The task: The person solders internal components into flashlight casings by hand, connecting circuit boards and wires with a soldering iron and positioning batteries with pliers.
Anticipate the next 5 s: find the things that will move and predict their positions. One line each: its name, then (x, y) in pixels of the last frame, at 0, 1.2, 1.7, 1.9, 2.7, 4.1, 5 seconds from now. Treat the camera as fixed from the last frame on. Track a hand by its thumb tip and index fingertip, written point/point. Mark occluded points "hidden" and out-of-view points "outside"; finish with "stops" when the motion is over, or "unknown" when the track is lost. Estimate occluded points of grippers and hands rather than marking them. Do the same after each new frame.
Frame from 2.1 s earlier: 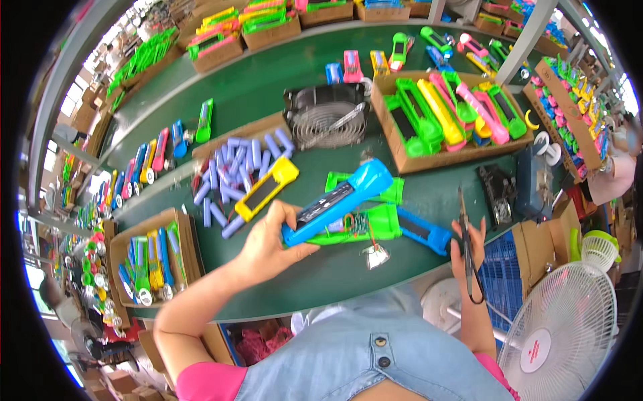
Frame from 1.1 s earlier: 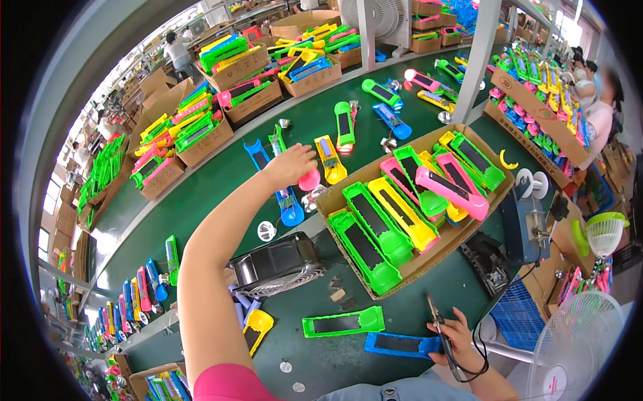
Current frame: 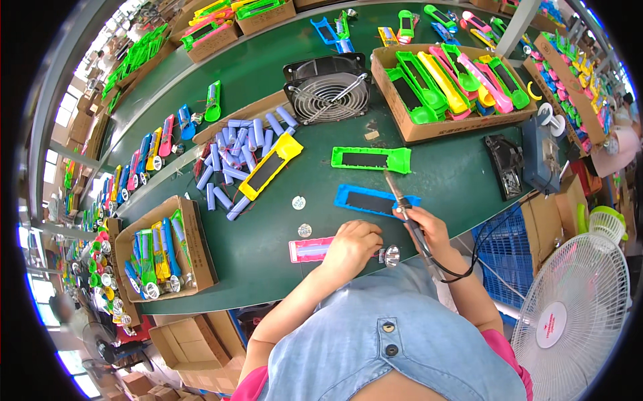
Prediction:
soldering iron: (414, 229) (396, 222) (414, 234) (413, 240) (401, 232) (421, 223) (383, 246)
blue flashlight cover with solar panel: (376, 202) (348, 226) (356, 225) (359, 226) (354, 225) (355, 210) (355, 210)
left hand: (375, 246)/(381, 238) (324, 232)/(324, 234) (322, 232)/(322, 232) (322, 234)/(322, 232) (355, 243)/(357, 240) (350, 232)/(350, 231) (349, 233)/(350, 232)
right hand: (407, 224)/(403, 210) (378, 226)/(377, 221) (401, 241)/(406, 228) (395, 249)/(405, 226) (386, 247)/(393, 219) (402, 228)/(404, 220) (365, 270)/(376, 232)

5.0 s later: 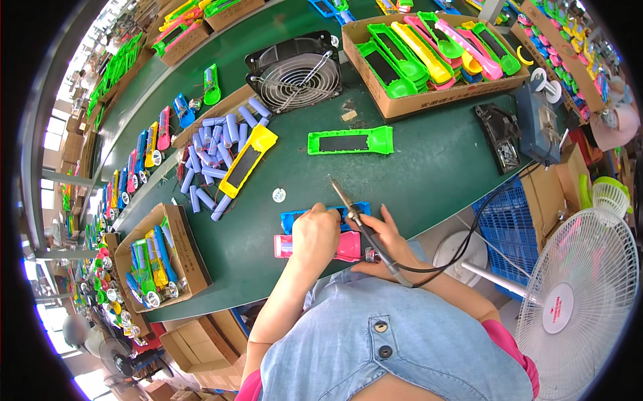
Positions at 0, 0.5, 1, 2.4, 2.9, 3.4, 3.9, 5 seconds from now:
soldering iron: (369, 235) (372, 216) (404, 238) (422, 233) (417, 234) (412, 240) (411, 242) (424, 228)
pink flashlight body with circuit board: (321, 247) (331, 230) (327, 230) stops
left hand: (334, 223)/(335, 222) (319, 256)/(326, 246) (340, 239)/(338, 238) (330, 238)/(328, 235) (302, 268)/(311, 260) (325, 246)/(327, 237) (329, 253)/(336, 239) (331, 251)/(338, 241)
right hand: (353, 261)/(359, 220) (363, 240)/(359, 198) (384, 245)/(385, 227) (406, 234)/(410, 220) (403, 237)/(408, 222) (396, 241)/(402, 229) (392, 245)/(398, 233) (416, 229)/(421, 213)

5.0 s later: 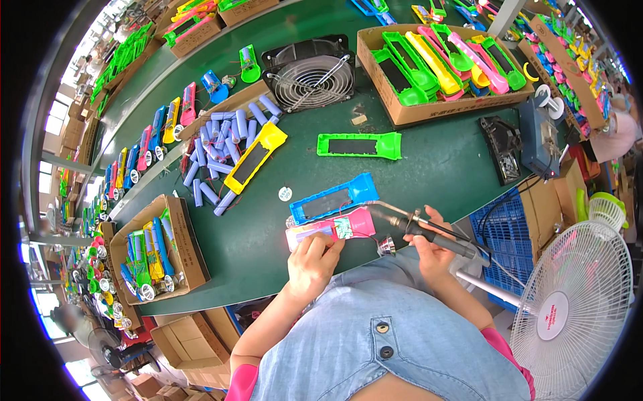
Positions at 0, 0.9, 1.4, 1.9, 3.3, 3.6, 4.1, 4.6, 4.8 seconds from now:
soldering iron: (427, 233) (404, 195) (398, 189) (396, 192) (402, 217) (438, 199) (393, 221) (378, 219) (388, 229)
blue flashlight cover with solar panel: (333, 202) (316, 195) (276, 23) (294, 27) stops
pink flashlight body with circuit board: (331, 230) (331, 208) (290, 21) (308, 26) stops
green flashlight cover with solar panel: (359, 145) (359, 145) (359, 145) (359, 145) (357, 188) (395, 167) stops
yellow flashlight cover with solar panel: (255, 158) (255, 158) (255, 158) (255, 158) (255, 158) (257, 154) (340, 198) (336, 208) (348, 217)
green flashlight body with circuit board: (249, 63) (249, 63) (249, 63) (261, 63) (320, 236) stops
left hand: (334, 252)/(342, 242) (306, 234)/(283, 225) (293, 59)/(273, 50) (261, 70)/(270, 63) (307, 224)/(303, 213) (240, 164)/(235, 155) (319, 204)/(317, 180) (321, 230)/(321, 221) (311, 227)/(309, 223)
right hand: (419, 234)/(425, 219) (398, 194)/(392, 175) (392, 199)/(394, 179) (391, 200)/(394, 181) (393, 211)/(389, 203) (425, 198)/(425, 183) (386, 227)/(382, 207) (372, 224)/(362, 205) (382, 235)/(373, 219)

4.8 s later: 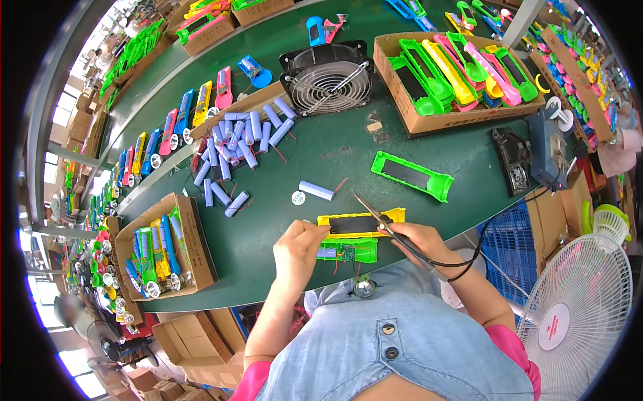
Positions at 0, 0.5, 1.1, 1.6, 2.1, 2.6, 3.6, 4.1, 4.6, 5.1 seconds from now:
soldering iron: (399, 237) (401, 212) (395, 211) (396, 212) (417, 221) (413, 224) (407, 222) (427, 228) (417, 213) (423, 216)
yellow flashlight cover with solar panel: (360, 223) (354, 221) (355, 221) (356, 220) (356, 220) (360, 220) (355, 219) (340, 222) stops
left hand: (323, 232)/(323, 228) (323, 224)/(324, 221) (321, 219)/(322, 220) (322, 219)/(322, 219) (323, 219)/(323, 220) (319, 223)/(320, 222) (356, 246)/(363, 235) (343, 227)/(345, 225) stops
right hand: (393, 242)/(385, 226) (386, 215)/(387, 209) (380, 214)/(380, 209) (380, 214)/(380, 209) (399, 221)/(399, 212) (397, 237)/(406, 209) (392, 233)/(397, 206) (403, 232)/(407, 220) (400, 218)/(401, 209) (407, 222)/(407, 212)

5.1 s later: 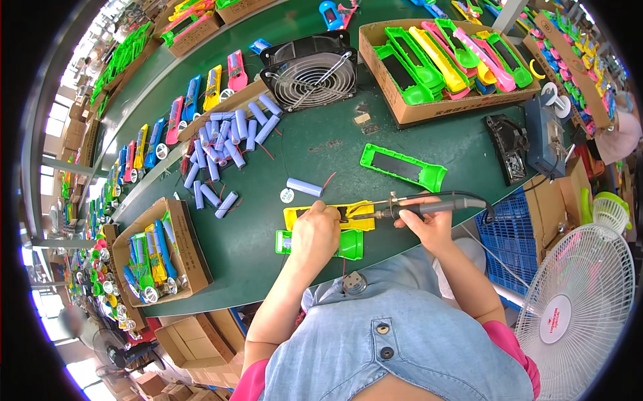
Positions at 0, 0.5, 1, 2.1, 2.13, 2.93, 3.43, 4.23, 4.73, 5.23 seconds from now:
soldering iron: (416, 209) (420, 220) (414, 210) (386, 210) (387, 211) (408, 243) (413, 242) (415, 244) (414, 250) (410, 250)
yellow flashlight cover with solar panel: (331, 218) (331, 218) (331, 218) (330, 199) stops
green flashlight body with circuit board: (323, 244) (323, 244) (323, 244) (331, 227) stops
right hand: (400, 216)/(400, 205) (404, 222)/(406, 212) (394, 215)/(396, 207) (370, 239)/(365, 198) (369, 239)/(365, 199) (393, 247)/(399, 234) (400, 245)/(407, 231) (399, 247)/(405, 232) (397, 252)/(402, 239) (394, 252)/(400, 241)

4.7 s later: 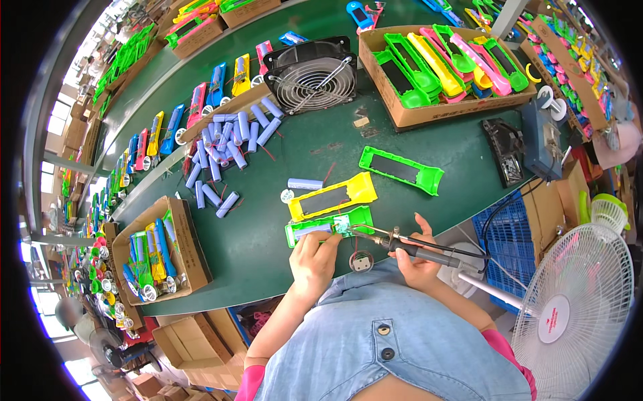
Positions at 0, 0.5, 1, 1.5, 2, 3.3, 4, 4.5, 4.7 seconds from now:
soldering iron: (412, 250) (409, 250) (413, 246) (449, 214) (440, 193) (435, 202) (431, 196) (433, 202) (423, 204)
green flashlight cover with solar panel: (400, 169) (400, 169) (400, 169) (400, 169) (398, 171) (399, 179) (399, 170) (399, 170) (383, 175)
yellow flashlight cover with solar panel: (332, 198) (332, 198) (332, 198) (332, 196) (330, 213) hidden (272, 24) stops
green flashlight body with circuit board: (330, 227) (330, 227) (330, 227) (330, 227) (345, 225) hidden (285, 25) stops
pink flashlight body with circuit board: (264, 55) (264, 55) (264, 55) (264, 55) (264, 55) (284, 12) (340, 238) stops
purple battery with wire leads: (304, 183) (304, 183) (304, 183) (304, 183) (304, 183) (304, 183) (312, 182) (215, 222) (215, 222)
left hand: (333, 241)/(337, 236) (337, 247)/(341, 238) (337, 246)/(342, 237) (293, 202)/(290, 190) (319, 244)/(302, 235) (274, 29)/(275, 2) (315, 192)/(316, 177) (350, 215)/(349, 197) (356, 216)/(358, 202)
right hand: (396, 252)/(401, 239) (393, 252)/(398, 240) (398, 248)/(404, 235) (428, 211)/(432, 194) (424, 197)/(433, 171) (422, 206)/(426, 184) (424, 196)/(428, 176) (427, 197)/(425, 181) (413, 199)/(409, 184)

